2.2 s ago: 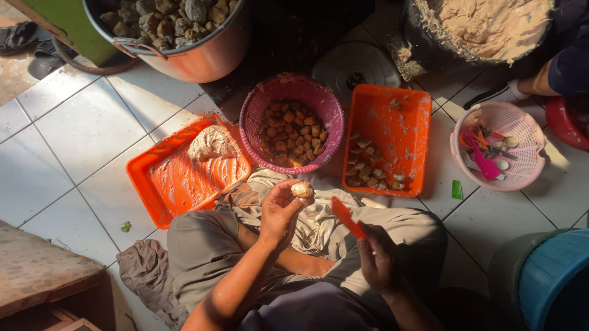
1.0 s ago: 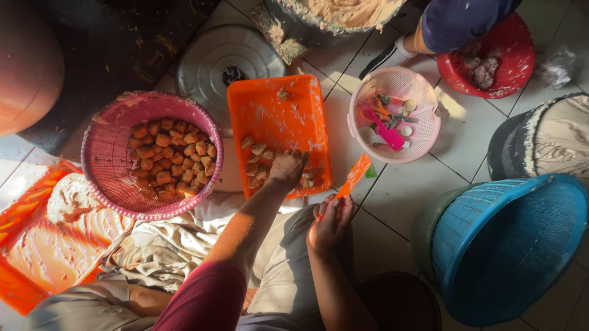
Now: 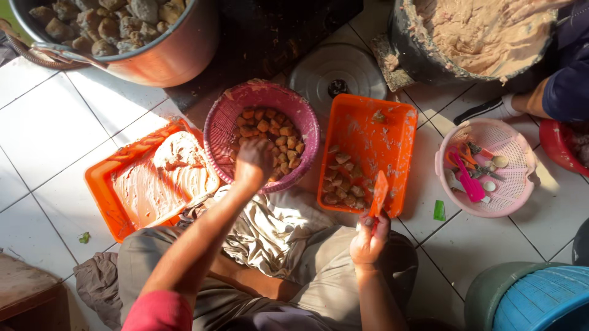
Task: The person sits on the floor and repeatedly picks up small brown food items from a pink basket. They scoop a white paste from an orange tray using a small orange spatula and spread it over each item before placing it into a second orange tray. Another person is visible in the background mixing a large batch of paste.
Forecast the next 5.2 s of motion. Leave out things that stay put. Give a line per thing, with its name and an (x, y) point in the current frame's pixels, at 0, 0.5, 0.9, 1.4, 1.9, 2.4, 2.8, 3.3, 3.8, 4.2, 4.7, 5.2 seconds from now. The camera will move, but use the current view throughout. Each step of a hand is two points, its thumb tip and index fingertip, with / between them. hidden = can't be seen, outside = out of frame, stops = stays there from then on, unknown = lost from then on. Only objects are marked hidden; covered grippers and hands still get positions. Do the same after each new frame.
small orange spatula: (378, 199) (347, 205) (338, 184) (291, 189) (273, 206) (225, 189) (167, 185) (160, 191) (160, 219) (156, 214) (227, 214) (251, 232)
small brown tofu piece: hidden hidden hidden (267, 213) (259, 231) (189, 225) (82, 276) (83, 281) (73, 273) (121, 236) (198, 216) (210, 219)
left hand: (269, 152)/(270, 147) (267, 147)/(266, 146) (258, 154)/(254, 141) (259, 227)/(259, 215) (259, 240)/(259, 230) (181, 233)/(184, 226) (75, 286)/(81, 276) (74, 293)/(79, 284) (65, 286)/(69, 278) (114, 245)/(117, 241) (194, 221)/(198, 221) (205, 221)/(207, 222)
right hand: (368, 218)/(372, 210) (348, 221)/(350, 209) (338, 202)/(336, 200) (278, 220)/(276, 212) (265, 238)/(263, 234) (234, 211)/(231, 205) (187, 192)/(179, 184) (176, 186)/(175, 189) (169, 213)/(172, 210) (172, 229)/(174, 228) (240, 227)/(240, 218) (279, 245)/(271, 230)

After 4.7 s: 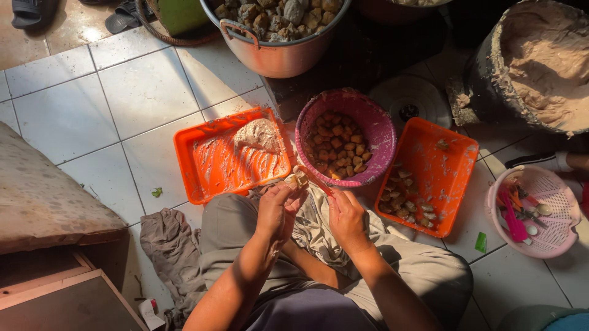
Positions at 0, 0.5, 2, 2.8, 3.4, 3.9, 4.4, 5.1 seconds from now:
small orange spatula: (320, 185) (342, 203) (367, 219) (388, 235) (476, 225) (465, 222) (456, 218) (433, 212)
small brown tofu piece: (294, 181) (305, 186) (339, 197) (346, 197) (403, 190) hidden hidden hidden
left hand: (289, 185)/(293, 186) (300, 187)/(301, 188) (334, 207)/(330, 187) (346, 209)/(345, 190) (404, 199)/(406, 186) (409, 202)/(413, 191) (411, 201)/(416, 192) (350, 138)/(347, 120)
right hand: (330, 198)/(332, 190) (366, 221)/(362, 205) (373, 242)/(368, 235) (408, 253)/(408, 236) (457, 234)/(460, 227) (448, 232)/(448, 226) (438, 229)/(437, 225) (422, 224)/(418, 222)

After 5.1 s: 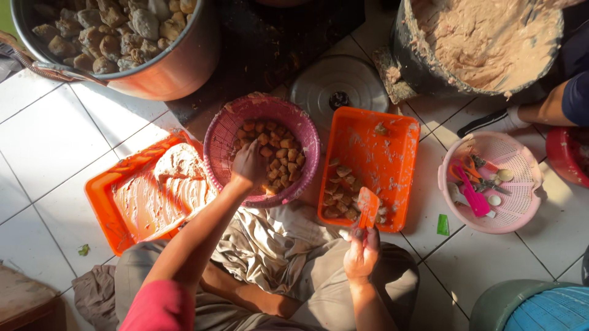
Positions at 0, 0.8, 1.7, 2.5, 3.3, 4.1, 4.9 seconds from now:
small orange spatula: (366, 213) (297, 198) (219, 220) (157, 200) (167, 235) (211, 235) (238, 251)
small brown tofu piece: hidden hidden (202, 252) (84, 305) (71, 314) (192, 239) (216, 240)
left hand: (268, 156)/(259, 138) (270, 231)/(265, 211) (199, 262)/(202, 254) (79, 317)/(84, 307) (66, 326)/(71, 315) (188, 250)/(191, 246) (211, 244)/(218, 242)
right hand: (357, 230)/(355, 227) (284, 227)/(287, 218) (211, 251)/(211, 247) (178, 205)/(172, 200) (181, 222)/(180, 221) (224, 254)/(227, 252) (271, 264)/(255, 252)

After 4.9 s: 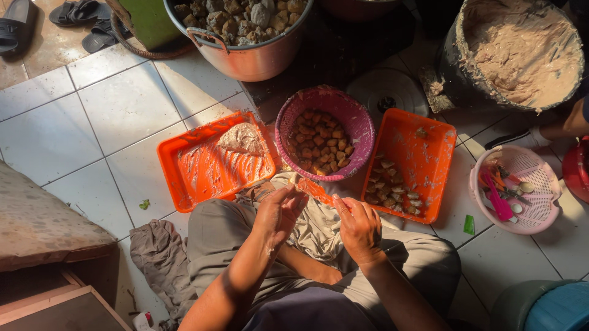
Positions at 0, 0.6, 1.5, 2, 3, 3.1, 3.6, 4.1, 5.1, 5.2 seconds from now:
small orange spatula: (318, 193) (339, 193) (367, 206) (346, 207) (349, 211) (348, 212) (356, 218) (357, 213) (469, 202) (468, 202)
small brown tofu piece: (293, 185) (310, 202) (306, 182) (318, 177) (324, 188) (323, 188) (323, 195) (327, 197) (362, 182) (371, 181)
left hand: (289, 187)/(294, 187) (300, 201)/(309, 205) (297, 186)/(302, 184) (303, 183)/(311, 182) (323, 196)/(309, 172) (325, 199)/(310, 169) (325, 207)/(313, 175) (329, 209)/(321, 179) (363, 188)/(361, 170) (372, 186)/(370, 169)
right hand: (345, 210)/(336, 195) (357, 206)/(354, 198) (365, 227)/(360, 225) (344, 235)/(343, 227) (346, 241)/(347, 234) (346, 241)/(348, 233) (383, 235)/(384, 224) (384, 228)/(381, 216) (448, 212)/(451, 210) (447, 213)/(450, 210)

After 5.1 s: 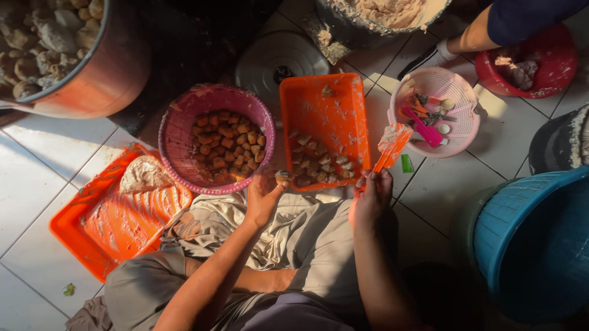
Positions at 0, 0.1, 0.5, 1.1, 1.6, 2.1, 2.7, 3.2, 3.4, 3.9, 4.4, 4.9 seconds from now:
small orange spatula: (387, 156) (387, 156) (380, 157) (375, 157) (328, 150) (284, 178) (334, 169) (298, 173) (290, 173) (294, 172) (227, 187) (203, 190)
small brown tofu piece: (283, 177) (293, 170) (330, 145) hidden hidden hidden hidden hidden hidden hidden hidden hidden
small brown tofu piece: hidden hidden hidden hidden hidden hidden hidden hidden hidden hidden (217, 205) (199, 217)
left hand: (286, 182)/(278, 165) (296, 176)/(288, 158) (328, 153)/(330, 135) (334, 161)/(344, 143) (302, 187)/(307, 171) (199, 190)/(185, 177) (159, 193)/(147, 188) (233, 172)/(228, 167) (244, 167)/(238, 161) (229, 163)/(224, 153) (215, 203)/(209, 192) (198, 226)/(199, 222)
right hand: (372, 174)/(375, 169) (372, 174)/(375, 169) (366, 173)/(369, 169) (363, 175)/(366, 170) (326, 166)/(325, 161) (298, 198)/(297, 178) (329, 188)/(324, 184) (301, 184)/(301, 183) (295, 187)/(298, 188) (292, 190)/(291, 190) (225, 218)/(222, 201) (206, 218)/(207, 215)

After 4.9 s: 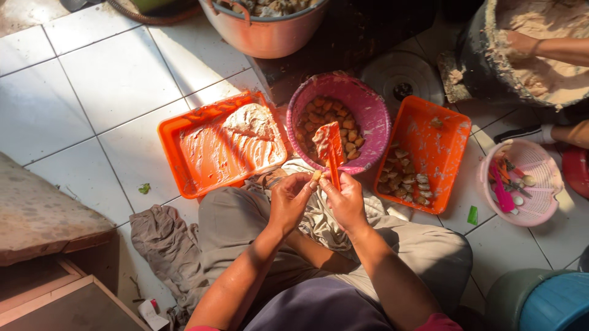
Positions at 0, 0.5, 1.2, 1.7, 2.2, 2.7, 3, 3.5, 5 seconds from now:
small orange spatula: (332, 154) (291, 157) (276, 128) (255, 165) (265, 158) (268, 152) (266, 155) (250, 169) (322, 175)
small brown tofu piece: (317, 176) (281, 173) (202, 175) (194, 178) (226, 167) (205, 178) (189, 190) (186, 192) (303, 161)
left hand: (315, 184)/(314, 180) (278, 177)/(281, 178) (197, 178)/(200, 177) (188, 181)/(191, 179) (220, 169)/(222, 168) (198, 183)/(198, 181) (181, 195)/(183, 194) (178, 197)/(180, 196) (293, 171)/(296, 168)
right hand: (323, 181)/(322, 177) (287, 181)/(288, 175) (279, 148)/(277, 143) (275, 164)/(271, 162) (281, 176)/(277, 174) (283, 168)/(282, 158) (284, 162)/(281, 159) (270, 166)/(265, 164) (332, 195)/(333, 183)

